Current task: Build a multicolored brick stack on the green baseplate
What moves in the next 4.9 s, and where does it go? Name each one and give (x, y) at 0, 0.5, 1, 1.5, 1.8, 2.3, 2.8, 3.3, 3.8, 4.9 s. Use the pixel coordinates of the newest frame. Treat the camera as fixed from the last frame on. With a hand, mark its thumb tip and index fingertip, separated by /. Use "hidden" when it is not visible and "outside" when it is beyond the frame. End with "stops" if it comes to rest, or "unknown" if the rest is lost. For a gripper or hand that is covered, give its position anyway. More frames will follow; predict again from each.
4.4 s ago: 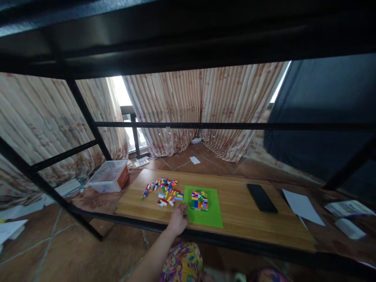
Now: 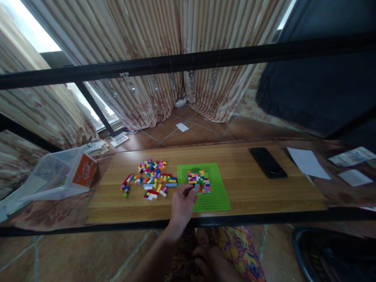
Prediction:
left hand: (197, 188)/(195, 187) (200, 187)/(200, 186) (199, 189)/(199, 188) (199, 188)/(198, 189) (199, 188)/(200, 192) (198, 188)/(199, 193) (175, 201)/(177, 204) (140, 196)/(141, 193) (126, 182)/(122, 177) (147, 178)/(150, 169)
right hand: (200, 263)/(192, 263) (199, 263)/(193, 262) (199, 262)/(193, 264) (212, 185)/(213, 180) (201, 179)/(209, 172) (200, 180)/(206, 173) (192, 175)/(195, 164) (188, 177)/(192, 165) (170, 174)/(170, 163) (156, 180)/(154, 177)

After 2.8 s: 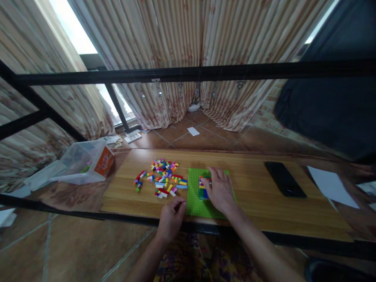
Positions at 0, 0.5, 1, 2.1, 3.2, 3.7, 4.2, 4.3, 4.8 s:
pile of colorful bricks: (163, 178) (163, 178) (163, 178) (165, 184) (167, 189) (164, 186) stops
multicolored brick cluster: hidden hidden hidden (143, 191) (143, 191) (153, 198) (160, 205) (160, 209) (171, 244)
left hand: (185, 203)/(186, 206) (152, 193)/(152, 189) (139, 177)/(135, 172) (158, 176)/(162, 168) (145, 179)/(146, 172) (152, 203)/(146, 190) (168, 213)/(166, 203) (172, 214)/(173, 206) (174, 223)/(182, 214)
right hand: (203, 179)/(207, 169) (198, 181)/(204, 170) (182, 175)/(182, 165) (167, 180)/(165, 176) (162, 166)/(159, 165) (171, 209)/(169, 197) (172, 213)/(172, 202) (174, 215)/(175, 203) (189, 213)/(183, 210)

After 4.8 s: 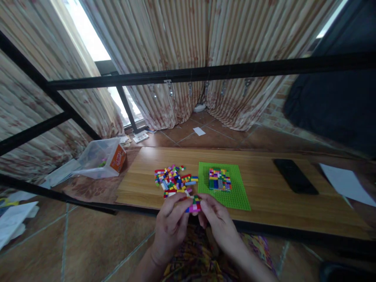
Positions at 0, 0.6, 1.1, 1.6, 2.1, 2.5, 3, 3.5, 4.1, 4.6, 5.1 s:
multicolored brick cluster: (194, 205) (183, 211) (187, 212) (190, 215) (195, 213) (195, 209) (185, 205) (187, 208) (183, 205) (174, 191) (168, 181)
left hand: (186, 210)/(194, 202) (191, 206)/(192, 201) (196, 207)/(199, 211) (198, 207)/(201, 216) (197, 205)/(197, 216) (192, 201)/(194, 218) (186, 198)/(193, 212) (191, 202)/(191, 212) (188, 201)/(188, 211) (180, 178)/(180, 185) (175, 178)/(177, 182)
right hand: (201, 200)/(194, 199) (199, 208)/(194, 198) (200, 198)/(197, 212) (201, 200)/(197, 212) (200, 200)/(199, 213) (201, 199)/(200, 214) (202, 195)/(198, 205) (192, 196)/(191, 210) (192, 194)/(191, 206) (180, 176)/(180, 182) (184, 174)/(180, 172)

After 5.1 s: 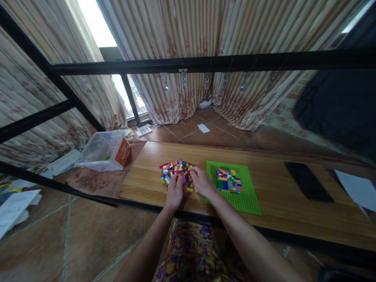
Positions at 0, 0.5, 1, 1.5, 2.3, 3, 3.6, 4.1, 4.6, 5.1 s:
magenta brick: hidden hidden (192, 188) (210, 187) (211, 198) (222, 191) (237, 193) (235, 191) (235, 188) (224, 180)
left hand: (183, 176)/(184, 180) (184, 177)/(184, 180) (192, 185)/(191, 188) (193, 183)/(190, 185) (210, 194)/(209, 193) (222, 189)/(222, 189) (224, 179)/(224, 178) (223, 181)/(224, 179) (217, 178)/(218, 173) (219, 179)/(219, 176)
right hand: (192, 172)/(187, 170) (196, 178)/(187, 172) (191, 184)/(189, 185) (211, 189)/(206, 187) (210, 200)/(205, 195) (228, 195)/(224, 195) (242, 195)/(238, 195) (239, 193)/(237, 194) (239, 190)/(236, 189) (228, 181)/(226, 180)

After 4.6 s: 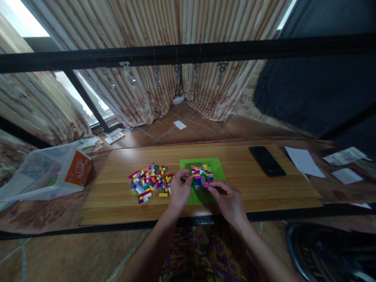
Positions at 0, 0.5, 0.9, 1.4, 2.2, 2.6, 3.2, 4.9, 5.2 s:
black smartphone: (267, 161) (267, 161) (267, 161) (267, 161) (267, 161) (267, 161) (267, 161) (259, 172) (259, 173)
magenta brick: (206, 185) (197, 178) stops
left hand: (190, 178)/(190, 172) (192, 178)/(192, 175) (192, 178)/(192, 175) (191, 184)/(191, 179) (193, 190)/(194, 180) (192, 191)/(195, 181) (191, 188)/(191, 179) (193, 187)/(191, 179) (194, 187)/(191, 179)
right hand: (209, 187)/(207, 186) (200, 179)/(199, 178) (205, 177)/(205, 174) (200, 174)/(208, 165) (202, 173)/(208, 165) (196, 175)/(208, 166) (243, 162)/(256, 157) (262, 180)/(265, 172) (266, 163)/(266, 170)

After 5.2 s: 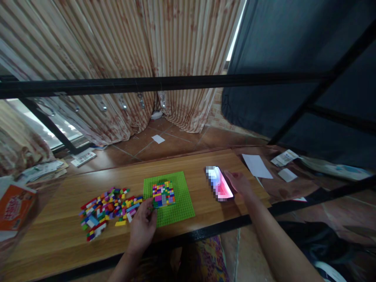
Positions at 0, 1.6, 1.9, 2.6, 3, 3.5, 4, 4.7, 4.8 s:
left hand: (155, 210)/(153, 200) (155, 212)/(156, 201) (156, 212)/(156, 201) (153, 211)/(154, 202) (136, 216)/(137, 210) (60, 224)/(55, 219) (77, 209)/(77, 208) stops

